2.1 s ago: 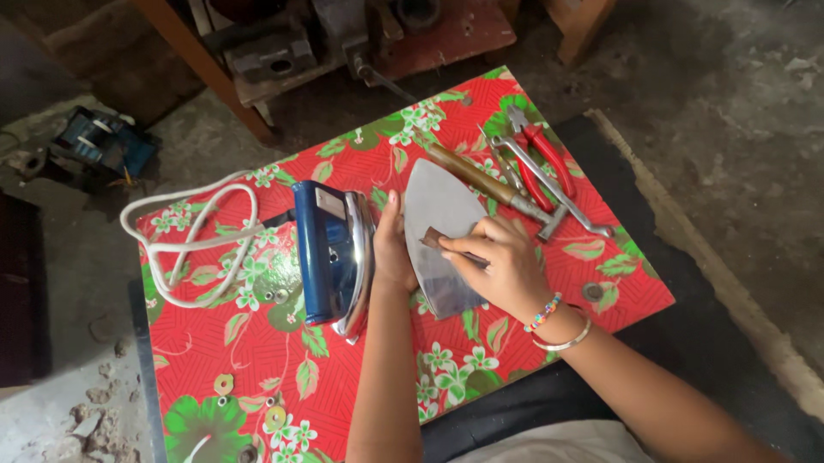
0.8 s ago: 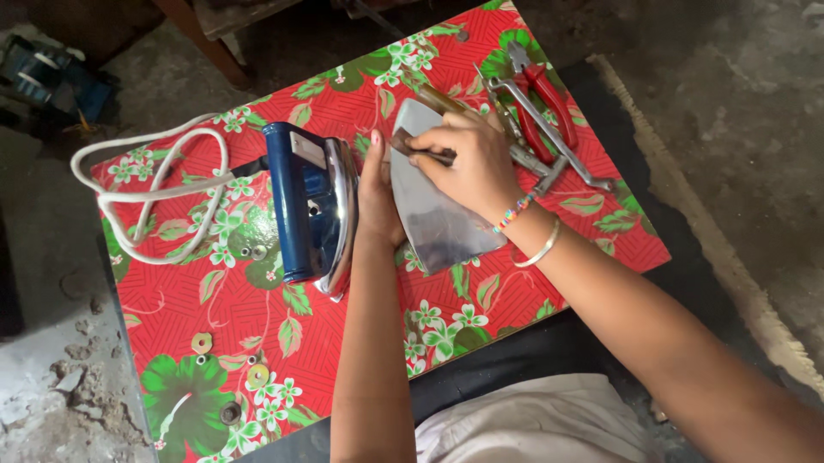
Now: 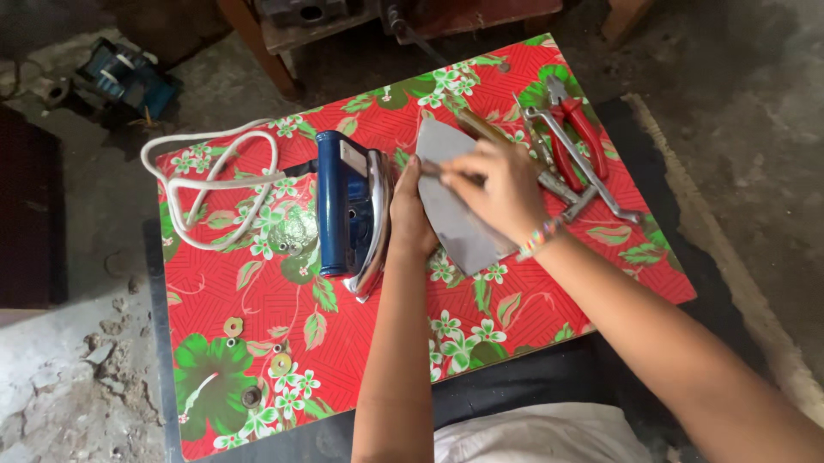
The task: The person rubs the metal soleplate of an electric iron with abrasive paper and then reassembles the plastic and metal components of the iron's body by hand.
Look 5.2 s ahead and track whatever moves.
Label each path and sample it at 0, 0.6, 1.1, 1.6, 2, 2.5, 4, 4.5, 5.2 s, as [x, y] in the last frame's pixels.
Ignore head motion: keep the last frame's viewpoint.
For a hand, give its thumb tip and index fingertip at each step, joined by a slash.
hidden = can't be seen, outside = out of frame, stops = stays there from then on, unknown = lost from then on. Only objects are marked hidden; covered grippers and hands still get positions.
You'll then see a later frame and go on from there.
grey metal iron soleplate: [461, 206] [477, 203] [478, 197] [480, 201] [477, 201] [473, 197] [469, 188] [477, 191] [467, 193]
brown strip of abrasive paper: [440, 171] [472, 142] [485, 236] [449, 129] [483, 209] [503, 240] [451, 198] [495, 232] hidden
left hand: [410, 153]/[433, 153] [426, 160]/[450, 151] [426, 159]/[448, 151] [428, 160]/[448, 147] [425, 160]/[448, 151] [464, 183]/[453, 146] [382, 148]/[447, 135] [384, 149]/[453, 135] [367, 160]/[447, 138]
right hand: [440, 179]/[446, 171] [459, 149]/[470, 141] [480, 241]/[488, 235] [454, 138]/[464, 131] [484, 209]/[490, 197] [504, 243]/[513, 233] [458, 219]/[456, 217] [525, 253]/[516, 240] [448, 221]/[458, 131]

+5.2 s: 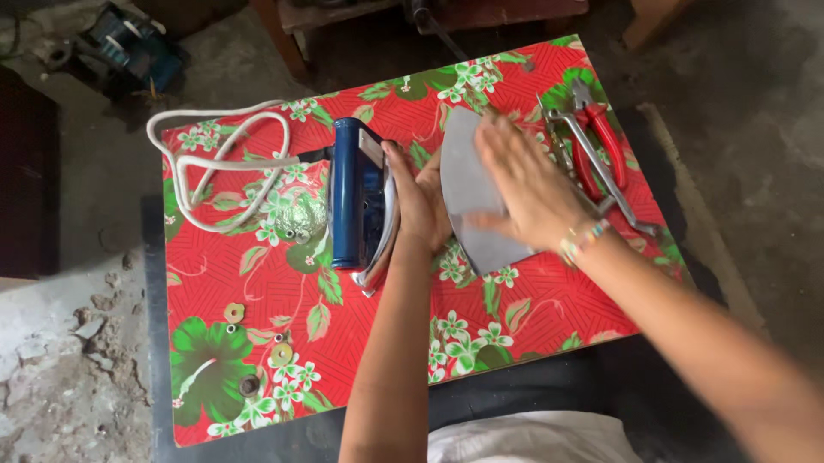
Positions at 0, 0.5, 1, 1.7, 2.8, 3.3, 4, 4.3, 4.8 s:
grey metal iron soleplate: [484, 195] [480, 188] [497, 180] [494, 183] [488, 199] [493, 194] [486, 199] [491, 186] [498, 197]
brown strip of abrasive paper: hidden hidden [607, 217] [607, 217] [607, 217] [607, 217] [607, 217] [607, 217] [623, 227]
left hand: [384, 152]/[468, 137] [378, 150]/[454, 136] [384, 155]/[414, 141] [389, 151]/[462, 138] [401, 146]/[469, 134] [442, 151]/[475, 156] [426, 146]/[469, 134] [405, 146]/[464, 130] [478, 181]/[469, 135]
right hand: [465, 224]/[484, 131] [440, 232]/[424, 135] [447, 221]/[423, 171] [470, 254]/[437, 194] [467, 170]/[492, 109] [445, 265]/[445, 194] [451, 208]/[467, 134] [463, 287]/[431, 210] [542, 162]/[540, 129]

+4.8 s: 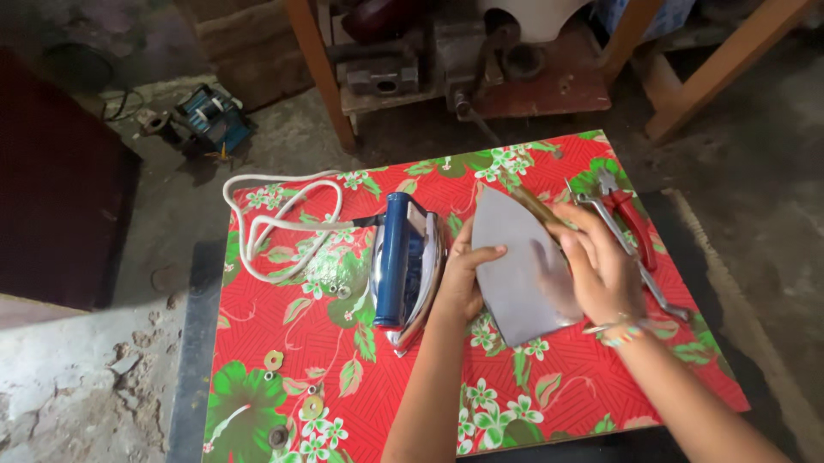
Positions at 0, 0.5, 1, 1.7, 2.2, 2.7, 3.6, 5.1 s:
grey metal iron soleplate: [521, 268] [523, 270] [527, 251] [559, 305] [548, 316] [543, 308] [551, 301] [551, 301]
blue and chrome iron body with cord: [406, 266] [406, 266] [406, 266] [406, 266] [406, 266] [406, 266] [406, 266] [385, 314]
brown strip of abrasive paper: [636, 300] [648, 309] [656, 314] [651, 304] stops
left hand: [504, 251]/[496, 211] [501, 257]/[494, 213] [522, 245]/[511, 202] [581, 353]/[632, 324] [567, 367]/[521, 273] [551, 372]/[506, 249] [462, 335]/[449, 288] [372, 390]/[377, 301]
right hand: [563, 238]/[561, 210] [629, 313]/[636, 282] [625, 315]/[634, 288] [627, 311]/[636, 284] [624, 309]/[631, 285] [620, 309]/[628, 287] [622, 314]/[629, 292] [466, 325]/[455, 246]

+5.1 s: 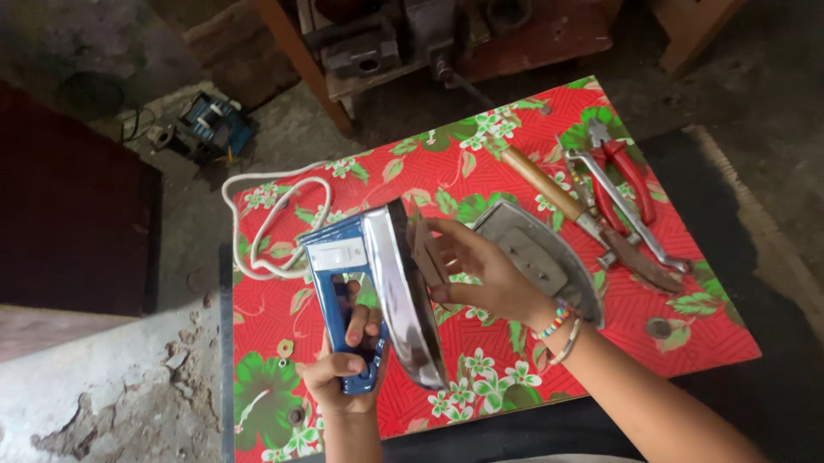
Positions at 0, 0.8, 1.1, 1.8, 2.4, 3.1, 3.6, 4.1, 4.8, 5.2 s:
blue and chrome iron body with cord: [373, 296] [446, 283] [454, 281] [462, 280] [458, 270] [450, 270] stops
brown slotted inner iron plate: [429, 257] [497, 250] [502, 244] [515, 237] [517, 224] [517, 234] [508, 240] [507, 242] [504, 249] [505, 252]
left hand: [352, 369]/[355, 286] [428, 330]/[437, 275] [435, 330]/[427, 265] [444, 313]/[412, 265] [441, 283]/[414, 264] [431, 277]/[406, 255] stops
right hand: [431, 302]/[419, 225] [488, 290]/[498, 217] [507, 261]/[497, 231] [516, 254]/[510, 229] [538, 228]/[518, 222] [512, 266]/[512, 215] [506, 281]/[511, 213] [504, 279]/[508, 215] [497, 282]/[483, 203] [504, 283]/[483, 209]

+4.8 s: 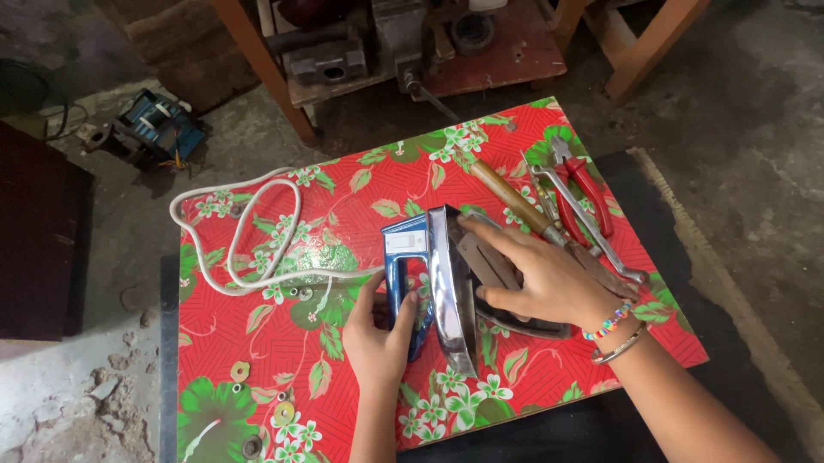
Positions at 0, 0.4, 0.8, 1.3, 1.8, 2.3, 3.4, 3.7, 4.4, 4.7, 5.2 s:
blue and chrome iron body with cord: [430, 287] [429, 286] [429, 284] [422, 291] [401, 294] [397, 285] [391, 272] [394, 271] [391, 270] [392, 273] [391, 239]
brown slotted inner iron plate: [488, 264] [488, 266] [490, 257] [489, 276] [461, 303] [433, 319] hidden hidden hidden hidden hidden
left hand: [411, 295]/[387, 274] [411, 296]/[387, 275] [409, 294]/[387, 274] [405, 301]/[379, 276] [384, 314]/[345, 271] [392, 298]/[354, 250] [386, 275]/[352, 221] [386, 274]/[360, 218] [383, 275]/[351, 224] [383, 276]/[352, 227] [381, 207]/[377, 173]
right hand: [482, 297]/[466, 217] [488, 298]/[465, 224] [489, 283]/[477, 211] [490, 282]/[475, 244] [471, 282]/[443, 260] [442, 269]/[402, 278] [413, 320]/[408, 322] [415, 337]/[394, 321] [431, 359]/[407, 330] [435, 359]/[409, 330] [425, 281]/[412, 299]

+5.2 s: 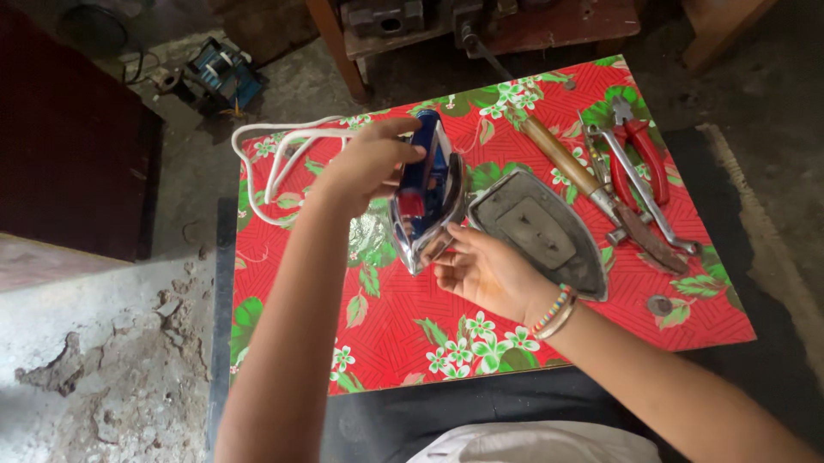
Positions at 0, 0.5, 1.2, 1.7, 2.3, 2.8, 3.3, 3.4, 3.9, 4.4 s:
grey metal iron soleplate: [538, 234] [538, 234] [538, 234] [538, 234] [522, 232] [531, 231] [524, 227] [526, 227] [532, 228] [535, 225]
blue and chrome iron body with cord: [426, 189] [418, 180] [425, 197] [419, 185] [404, 192] stops
brown strip of abrasive paper: [651, 240] [651, 240] [651, 240] [636, 233] [618, 224] [606, 224] [621, 239] [628, 237] [632, 245] [623, 247]
left hand: [420, 154]/[420, 125] [419, 140]/[425, 118] [410, 188]/[424, 153] [398, 191]/[402, 142] [528, 255]/[493, 198] [543, 270]/[483, 192] [543, 282]/[532, 226] [537, 262]/[531, 228] [545, 251]/[527, 228] [544, 267]/[464, 193]
right hand: [454, 228]/[440, 244] [440, 216]/[432, 239] [448, 245]/[432, 250] [592, 225]/[560, 224] [601, 232]/[616, 205] [593, 226]/[600, 210] [613, 240]/[616, 220] [621, 241]/[626, 218] [625, 248]/[627, 229] [619, 252]/[620, 233]

